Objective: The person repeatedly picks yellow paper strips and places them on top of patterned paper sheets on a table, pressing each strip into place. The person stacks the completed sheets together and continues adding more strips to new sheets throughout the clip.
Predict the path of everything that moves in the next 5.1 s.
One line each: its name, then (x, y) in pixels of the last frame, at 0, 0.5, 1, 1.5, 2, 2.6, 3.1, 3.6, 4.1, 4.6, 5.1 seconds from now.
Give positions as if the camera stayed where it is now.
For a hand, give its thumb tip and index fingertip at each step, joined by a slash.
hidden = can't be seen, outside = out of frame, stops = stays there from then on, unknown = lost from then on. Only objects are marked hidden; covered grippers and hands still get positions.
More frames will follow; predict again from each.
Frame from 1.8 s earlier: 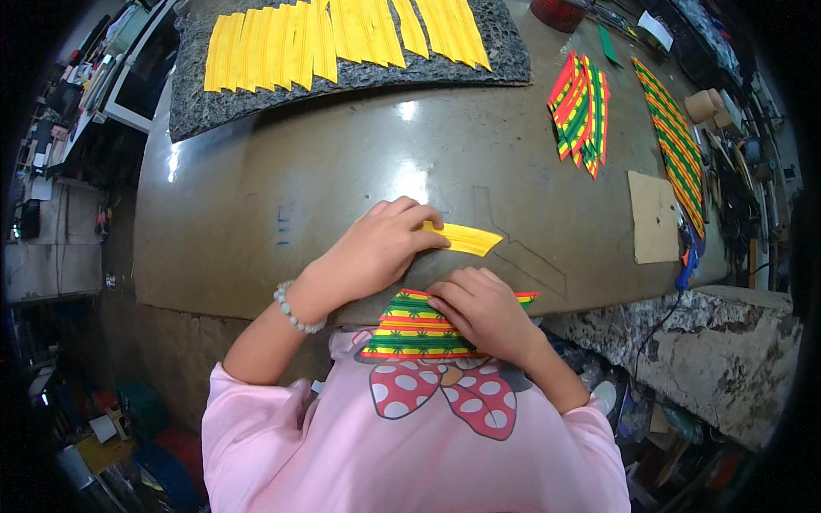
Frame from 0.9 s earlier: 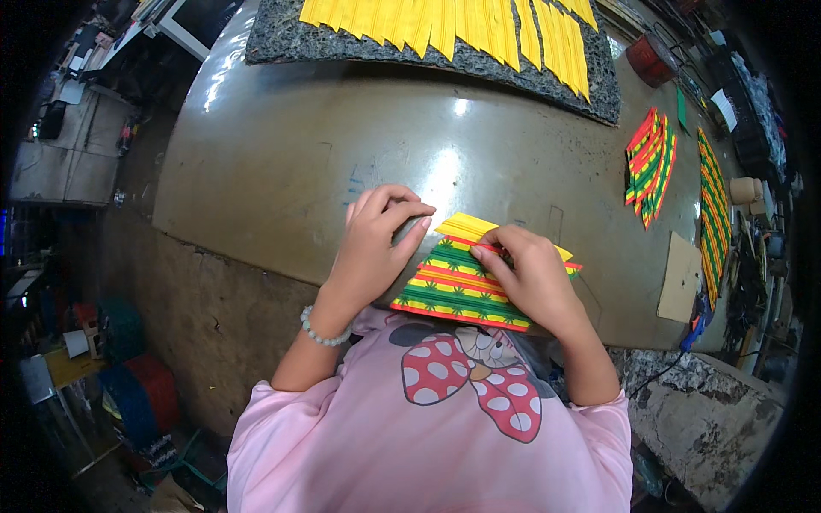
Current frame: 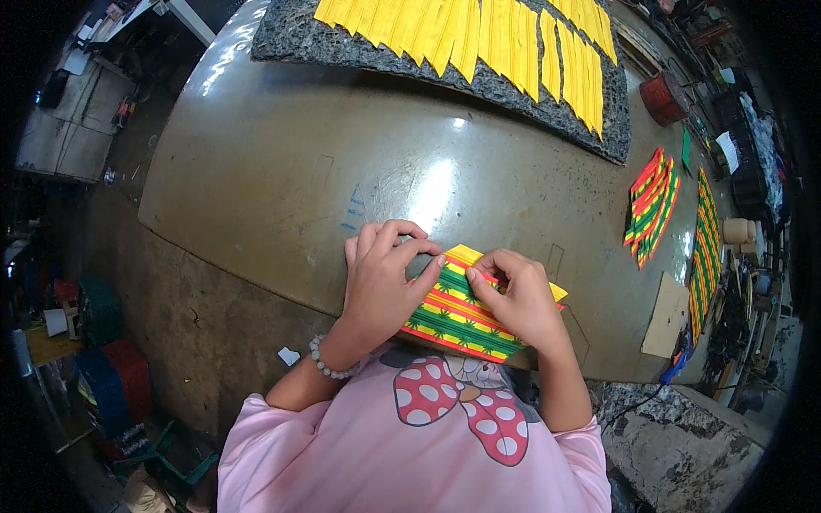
yellow paper strip: (477, 258) (473, 258) (474, 257) (496, 267) (496, 268) stops
left hand: (436, 265)/(431, 254) (434, 265)/(430, 257) (429, 297)/(446, 268) (437, 300)/(457, 272) (454, 307)/(474, 281) (453, 304)/(469, 277) (456, 305)/(474, 279) (460, 305)/(468, 276) (462, 306)/(477, 280) stops
right hand: (472, 273)/(481, 275) (468, 274)/(482, 273) (466, 273)/(485, 277) (498, 283)/(510, 294) (489, 285)/(504, 294) (499, 290)/(511, 294) (501, 288)/(513, 294) (500, 289)/(512, 293) (497, 287)/(511, 295) (498, 290)/(511, 297) (498, 296)/(512, 296)

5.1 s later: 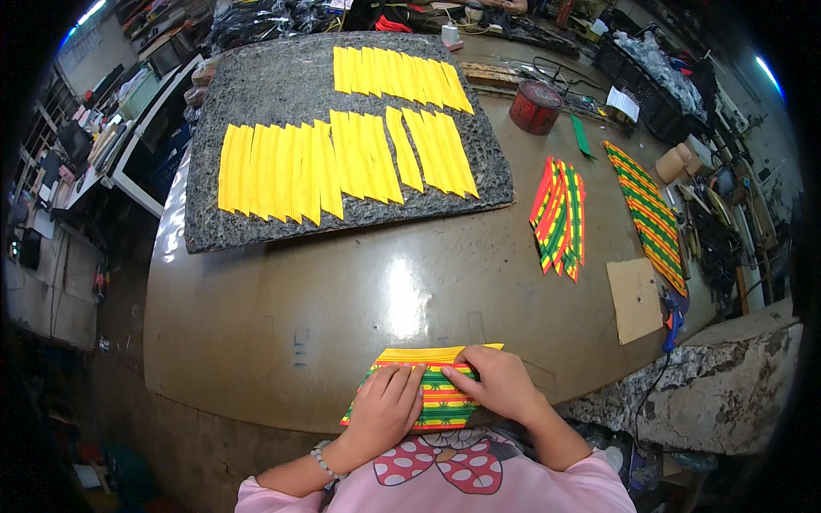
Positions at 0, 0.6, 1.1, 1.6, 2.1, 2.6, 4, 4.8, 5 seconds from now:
left hand: (419, 394)/(419, 368) (420, 394)/(421, 366) (419, 391)/(418, 367) (417, 389)/(417, 367) (413, 391)/(414, 369) (412, 391)/(414, 368) (449, 391)/(446, 362) (452, 388)/(456, 362) (450, 393)/(456, 364)
right hand: (445, 373)/(461, 366) (458, 372)/(473, 365) (460, 370)/(471, 364) (462, 366)/(473, 359) (460, 370)/(472, 363) (467, 360)/(478, 357) (476, 357)/(488, 352) (478, 363)/(484, 358) (478, 369)/(484, 364)

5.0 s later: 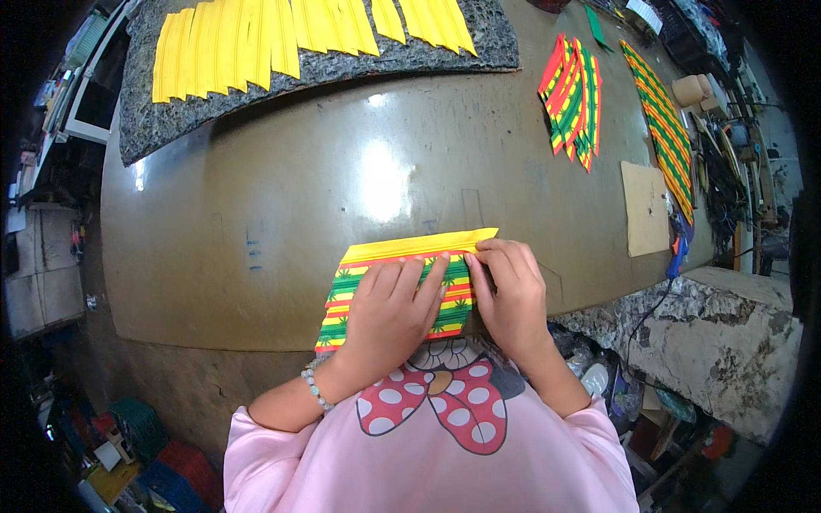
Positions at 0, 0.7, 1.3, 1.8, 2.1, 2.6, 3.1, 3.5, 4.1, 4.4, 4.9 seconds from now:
red, yellow and green patterned sheet: (398, 298) (401, 299) (403, 298) (403, 297) (406, 296) (407, 297) (419, 281) (413, 223) (441, 206) (437, 209) (434, 208)
yellow paper strip: (418, 245) (421, 246) (422, 245) (422, 243) (424, 243) (425, 244) (416, 223) (360, 258) (430, 260) (423, 261) (413, 261)
red, yellow and green patterned strip: (590, 106) (590, 106) (590, 106) (590, 106) (590, 106) (590, 106) (590, 106) (590, 106) (584, 104) (596, 76) (444, 305)
left hand: (438, 293)/(446, 257) (426, 301)/(446, 259) (426, 299)/(446, 255) (449, 296)/(458, 255) (446, 297)/(461, 255) (444, 298)/(461, 256) (383, 306)/(370, 263) (438, 332)/(436, 275) (387, 298)/(394, 278) (348, 287)/(352, 269) (355, 282)/(349, 266)
right hand: (473, 264)/(480, 258) (472, 266)/(479, 255) (472, 256)/(485, 262) (472, 255)/(484, 254) (494, 249)/(500, 248) (498, 248)/(505, 240) (487, 240)/(479, 204) (460, 114)/(447, 87) (576, 64)/(590, 62) (596, 49)/(594, 40) (415, 300)/(419, 289)

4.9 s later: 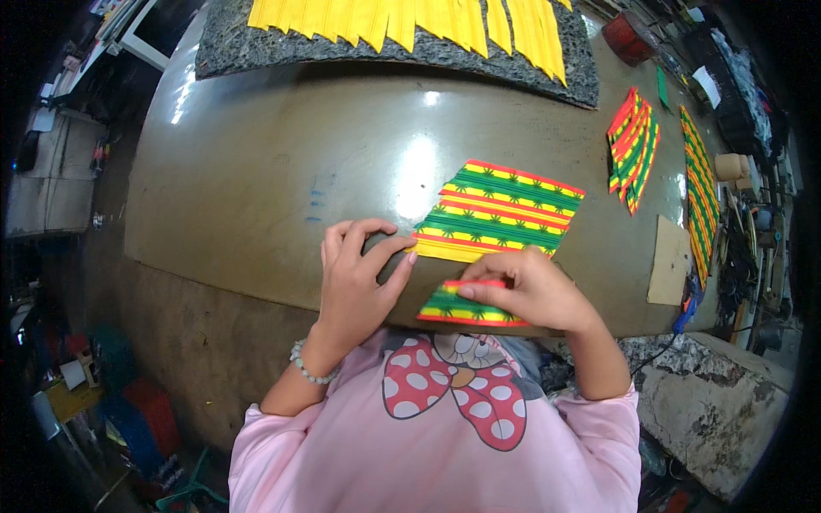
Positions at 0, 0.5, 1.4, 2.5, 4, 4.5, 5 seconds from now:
red, yellow and green patterned strip: (481, 304) (463, 277) (468, 276) (468, 278) (462, 276) (457, 273) (456, 273)
left hand: (407, 260)/(407, 243) (383, 261)/(400, 238) (406, 252)/(401, 239) (404, 273)/(429, 252) (450, 291)/(474, 255) (453, 291)/(491, 259) (458, 295)/(496, 264)
right hand: (465, 290)/(467, 281) (430, 257)/(448, 257) (421, 256)/(449, 258) (472, 262)/(499, 265) (509, 267)/(525, 277) (510, 265)/(527, 276) (531, 267)/(540, 278)

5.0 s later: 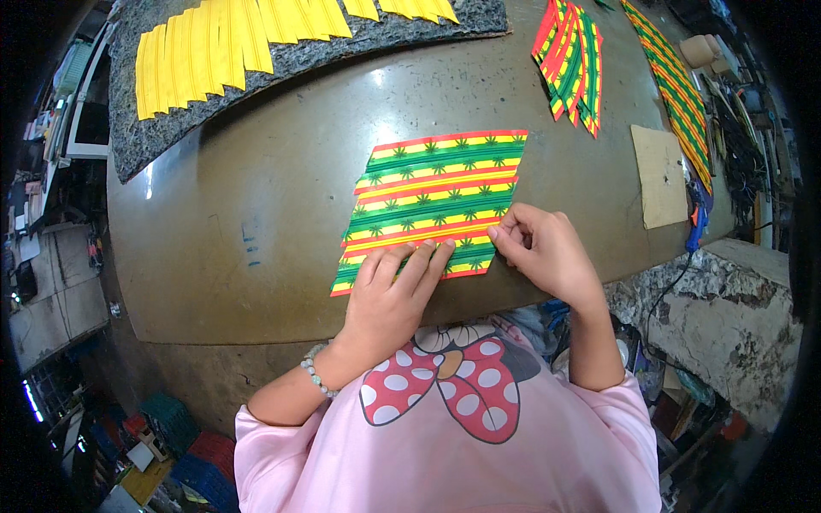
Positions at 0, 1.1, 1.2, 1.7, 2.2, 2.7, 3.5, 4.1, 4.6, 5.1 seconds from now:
red, yellow and green patterned sheet: (434, 186) (358, 268) (378, 262) (390, 280) (402, 300) (396, 322) (392, 293) (387, 301) (392, 294) (393, 296)
red, yellow and green patterned strip: (417, 262) (401, 217) (411, 194) (412, 217) (409, 247) (417, 271) (403, 228) (391, 242) stops
yellow paper strip: (448, 9) (448, 9) (448, 9) (448, 9) outside (443, 160) (406, 183) (402, 200) (403, 207) (401, 208)
left hand: (420, 286)/(447, 244) (442, 319)/(440, 261) (461, 318)/(455, 259) outside outside (387, 147)/(377, 136) (341, 224)/(333, 221) (344, 244)/(334, 245) (343, 241)/(332, 248) (343, 244)/(332, 253)
right hand: (491, 232)/(508, 240) (375, 229)/(338, 218) (373, 221)/(344, 192) (401, 227)/(394, 193) (401, 254)/(396, 237) (403, 276)/(402, 260) (383, 216)/(398, 210) (381, 234)/(396, 221) (377, 223)/(404, 216) (377, 225)/(403, 216)

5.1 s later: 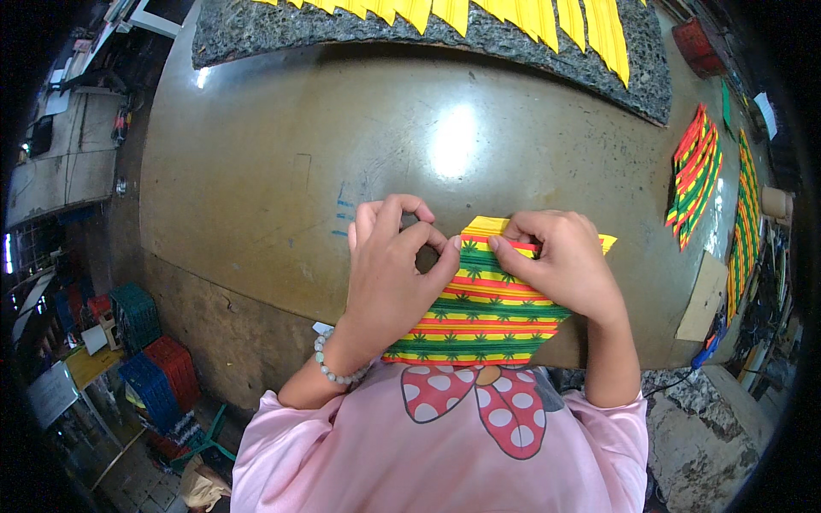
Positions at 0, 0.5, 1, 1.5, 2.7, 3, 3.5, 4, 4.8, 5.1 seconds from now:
red, yellow and green patterned strip: (504, 262) (509, 256) (516, 256) (515, 256) (525, 264) (525, 265) (526, 263) (526, 262) (524, 254) (520, 251)
yellow paper strip: (502, 227) (503, 223) (527, 230) (525, 231) (522, 238) (520, 244) (525, 236) (523, 237) (522, 228) (520, 224)
left hand: (452, 246)/(435, 250) (451, 243)/(441, 234) (458, 274)/(474, 235) (459, 278)/(478, 239) (496, 289)/(522, 249) (491, 290)/(517, 253) (483, 292)/(505, 253) (486, 290)/(517, 254) (521, 288)/(554, 251) (521, 286)/(555, 251)
right hand: (495, 245)/(518, 244) (496, 242)/(518, 242) (527, 250)/(548, 257) (541, 250)/(556, 258) (564, 258)/(575, 265) (562, 258)/(575, 265) (565, 258)/(578, 265) (564, 254)/(579, 264) (578, 257)/(588, 261) (579, 252)/(589, 259)

